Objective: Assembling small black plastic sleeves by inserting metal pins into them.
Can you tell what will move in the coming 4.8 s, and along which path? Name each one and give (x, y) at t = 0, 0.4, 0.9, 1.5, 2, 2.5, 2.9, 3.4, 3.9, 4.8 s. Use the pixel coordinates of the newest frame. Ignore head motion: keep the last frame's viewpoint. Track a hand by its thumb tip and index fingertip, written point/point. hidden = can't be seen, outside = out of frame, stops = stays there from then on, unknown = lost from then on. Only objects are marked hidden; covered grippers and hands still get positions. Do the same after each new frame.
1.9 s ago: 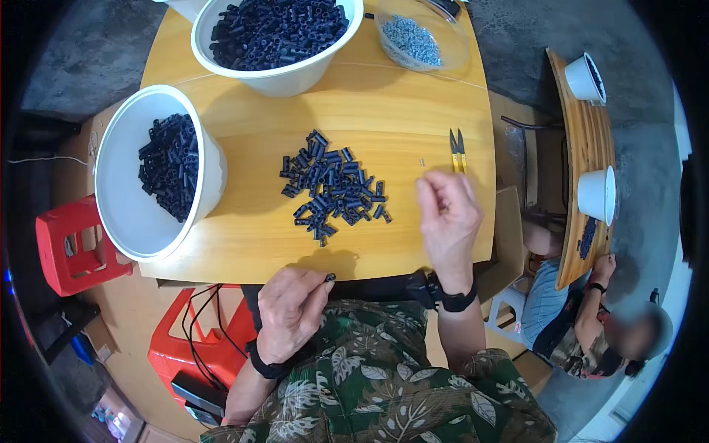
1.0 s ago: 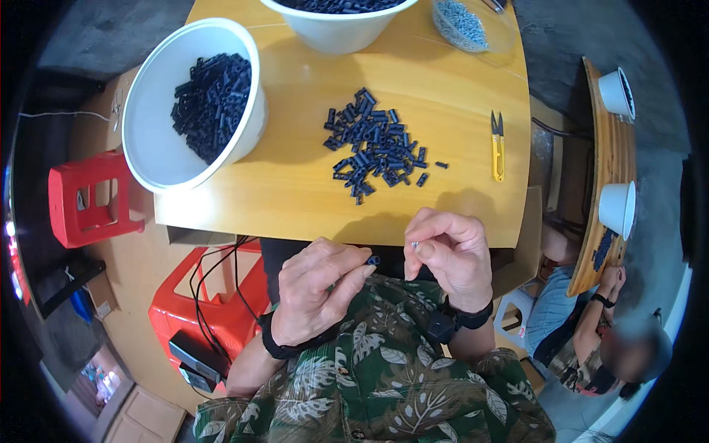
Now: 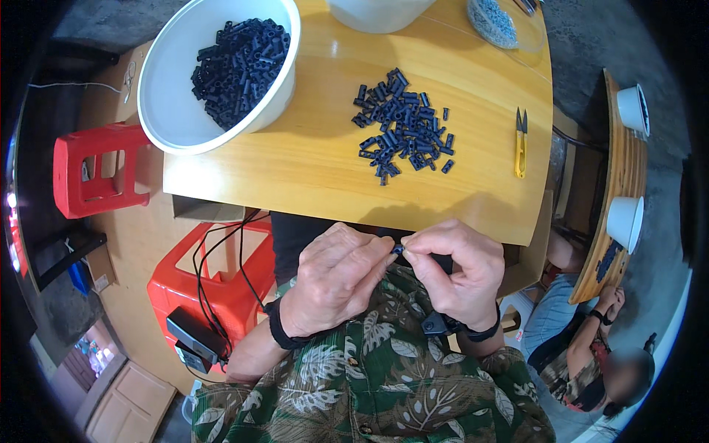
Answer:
black plastic sleeve: (397, 249) (397, 253) (386, 242) (379, 229) (372, 226) (373, 229) (387, 247) (391, 261) stops
small black plastic insert: (445, 113) (445, 113) (445, 113) (445, 113) (441, 104) (463, 110) (443, 216) (409, 258) (401, 263) (396, 266)
left hand: (387, 257)/(390, 243) (387, 259)/(390, 246) (380, 254)/(384, 235) (372, 236)/(371, 225) (367, 233)/(366, 221) (367, 237)/(364, 225) (381, 253)/(379, 240) (384, 269)/(385, 254) stops
right hand: (411, 249)/(412, 241) (412, 250)/(413, 236) (396, 240)/(397, 230) (463, 158)/(467, 152) (444, 119)/(442, 111) (458, 123)/(464, 116) (445, 219)/(441, 206) (421, 268)/(422, 251) (417, 267)/(416, 260) (412, 268)/(409, 263)

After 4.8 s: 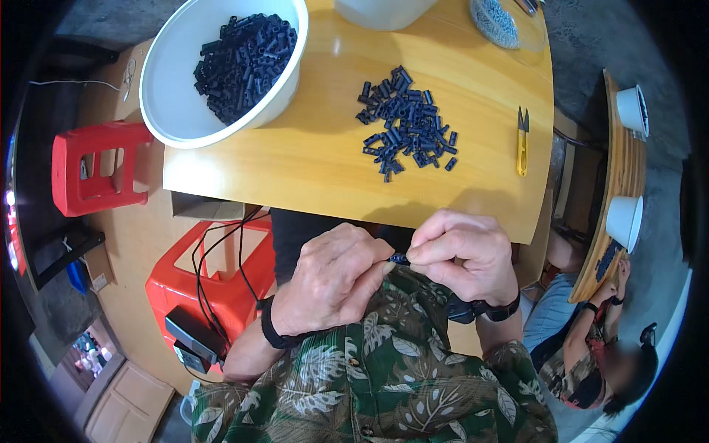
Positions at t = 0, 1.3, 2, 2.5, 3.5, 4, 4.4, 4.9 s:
left hand: (388, 266)/(389, 254) (389, 259)/(390, 247) (395, 269)/(403, 252) (387, 277)/(393, 257) (187, 232)/(177, 218) (363, 196)/(353, 159) (384, 202)/(368, 158) (376, 205)/(367, 168)
right hand: (416, 264)/(414, 259) (409, 246)/(407, 247) (406, 272)/(383, 247) (390, 285)/(364, 269) (524, 175)/(507, 173) (538, 52)/(538, 48) (504, 29)/(514, 17) (491, 40)/(493, 24)

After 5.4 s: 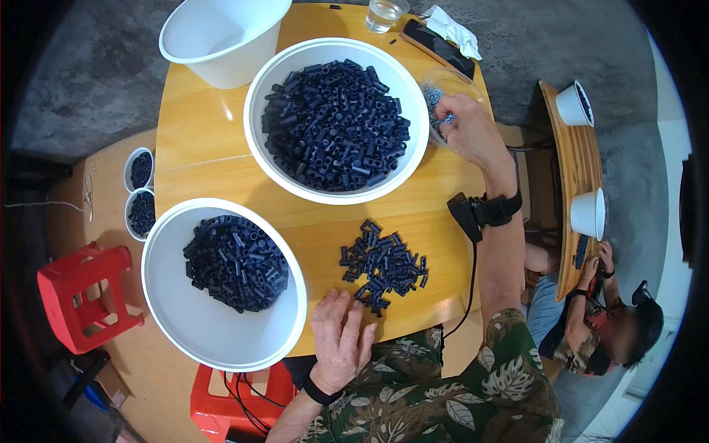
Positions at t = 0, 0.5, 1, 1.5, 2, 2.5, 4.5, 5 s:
bunch of small metal pins: (445, 117) (441, 116) (468, 122) (462, 228) (450, 234) (436, 236) stops
left hand: (368, 325)/(360, 306) (367, 323)/(359, 307) (362, 319)/(356, 305) (357, 315)/(354, 302) (408, 321)/(397, 294) (421, 304)/(402, 272) (342, 335)/(340, 328) (344, 334)/(343, 329)
right hand: (442, 128)/(440, 116) (439, 121)/(441, 112) (471, 107)/(472, 102) (462, 218)/(462, 212) (447, 227)/(448, 222) (447, 226)/(445, 219) (403, 303)/(403, 299) (383, 301)/(384, 294)

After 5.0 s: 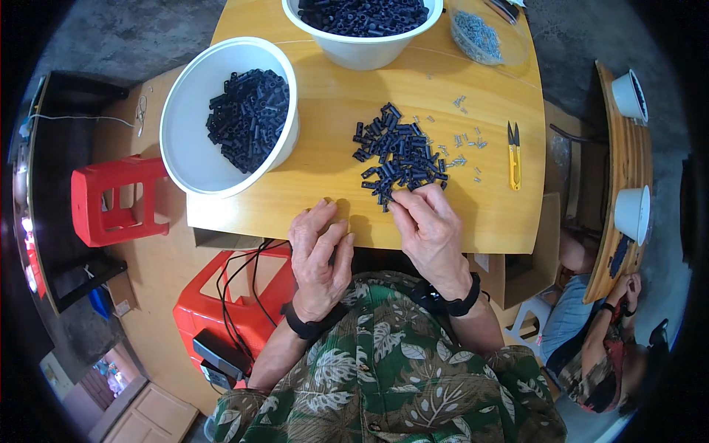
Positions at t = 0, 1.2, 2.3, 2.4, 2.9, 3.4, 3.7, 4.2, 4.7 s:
black plastic sleeve: hidden (417, 186) (392, 257) (393, 258) (389, 268) (391, 255) (388, 251) stops
left hand: (345, 236)/(344, 225) (354, 237)/(355, 225) (390, 267)/(392, 242) (389, 268)/(391, 246) (386, 274)/(387, 259) (391, 264)/(387, 249) (386, 258)/(383, 247) stops
right hand: (395, 207)/(397, 196) (421, 195)/(426, 185) (402, 257)/(401, 252) (401, 258)/(400, 255) (403, 264)/(396, 259) (396, 258)/(401, 252) (430, 215)/(433, 209) (426, 201)/(427, 194) (423, 203)/(427, 198)

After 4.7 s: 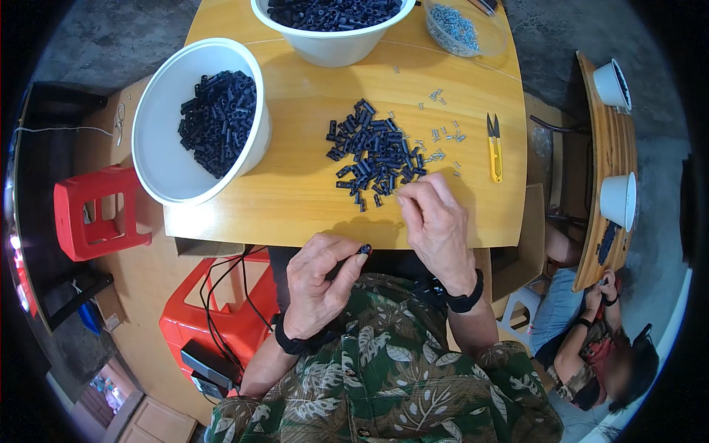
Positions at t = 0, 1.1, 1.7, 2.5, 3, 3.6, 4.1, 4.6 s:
black plastic sleeve: (366, 250) (376, 269) (377, 274) (357, 256) (362, 259) (374, 268) stops
small metal pin: (398, 196) (383, 268) hidden hidden hidden hidden hidden hidden
small black plastic insert: (378, 200) (378, 200) (378, 200) (371, 200) (388, 219) (393, 250) (387, 265) (384, 268)
left hand: (362, 258)/(358, 248) (365, 275)/(367, 264) (368, 278)/(369, 269) (353, 264)/(348, 256) (358, 266)/(353, 258) (368, 274)/(365, 266) stops
right hand: (402, 199)/(406, 195) (390, 271)/(398, 264) (386, 272)/(383, 269) (378, 208)/(382, 204) (390, 222)/(394, 219) (399, 248)/(392, 239) (400, 260)/(390, 251) (399, 260)/(395, 256)

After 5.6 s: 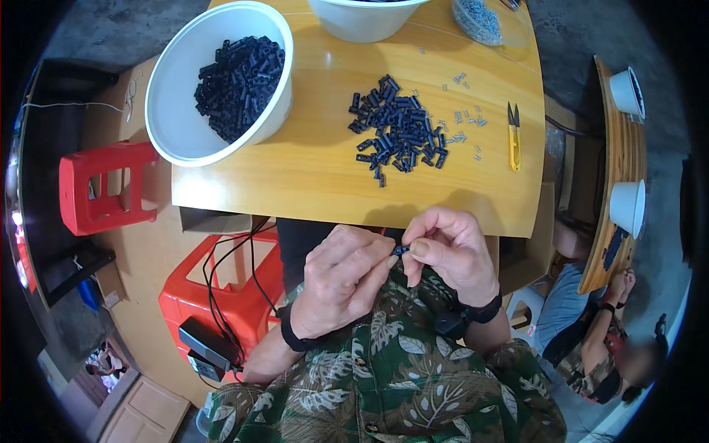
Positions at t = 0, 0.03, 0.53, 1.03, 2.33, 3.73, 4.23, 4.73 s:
left hand: (387, 258)/(388, 244) (388, 259)/(389, 245) (391, 261)/(393, 244) (395, 259)/(394, 247) (392, 270)/(401, 253) (165, 250)/(164, 244) outside outside
right hand: (414, 243)/(407, 241) (414, 244)/(408, 241) (411, 244)/(407, 243) (415, 245)/(415, 247) (409, 273)/(363, 243) (449, 193)/(448, 203) (444, 192)/(445, 199) (457, 178)/(459, 177)

